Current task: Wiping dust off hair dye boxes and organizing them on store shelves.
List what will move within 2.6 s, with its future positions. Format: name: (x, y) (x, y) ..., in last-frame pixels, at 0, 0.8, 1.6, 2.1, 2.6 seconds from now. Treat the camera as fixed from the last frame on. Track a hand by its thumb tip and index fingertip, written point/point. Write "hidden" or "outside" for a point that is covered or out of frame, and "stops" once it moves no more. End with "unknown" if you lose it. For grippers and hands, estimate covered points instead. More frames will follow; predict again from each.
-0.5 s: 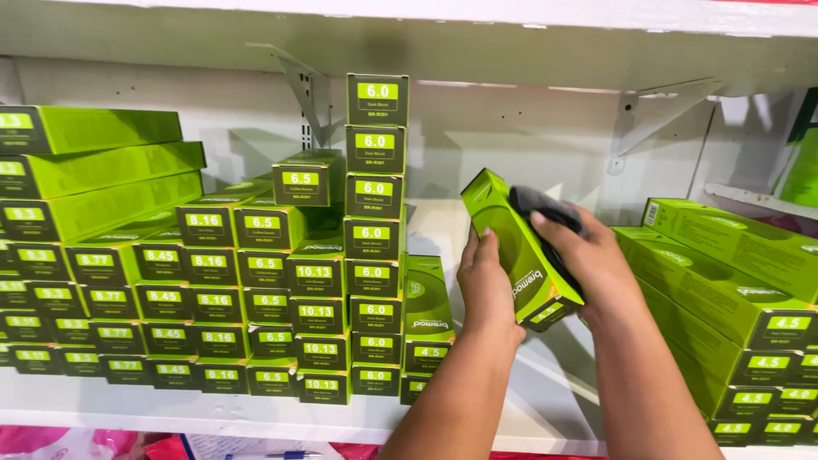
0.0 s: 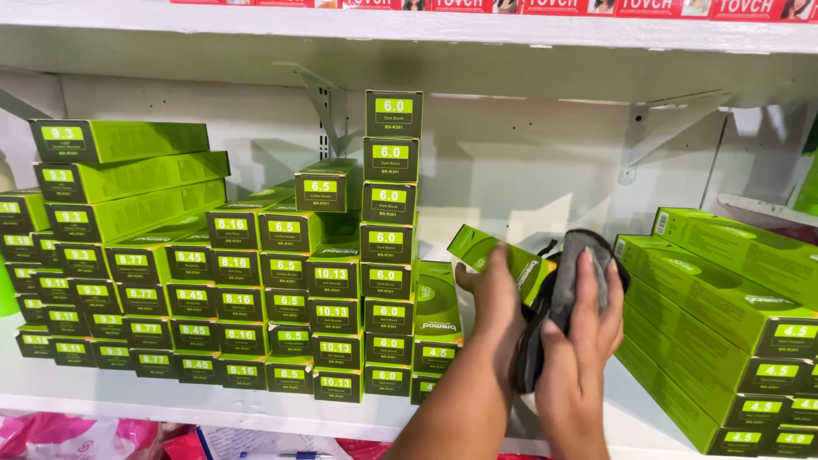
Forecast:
green hair dye box: (504, 262) (505, 241) (568, 228) (736, 245) (727, 255)
dark gray cleaning cloth: (566, 300) (552, 307) (558, 318) stops
left hand: (489, 248)/(458, 267) (522, 242)/(491, 225) (584, 241)/(530, 202) (686, 245)/(633, 196) (757, 274)/(673, 206)
right hand: (547, 332)/(584, 262) (556, 285)/(562, 248) (609, 316)/(634, 236) (776, 283)/outside outside

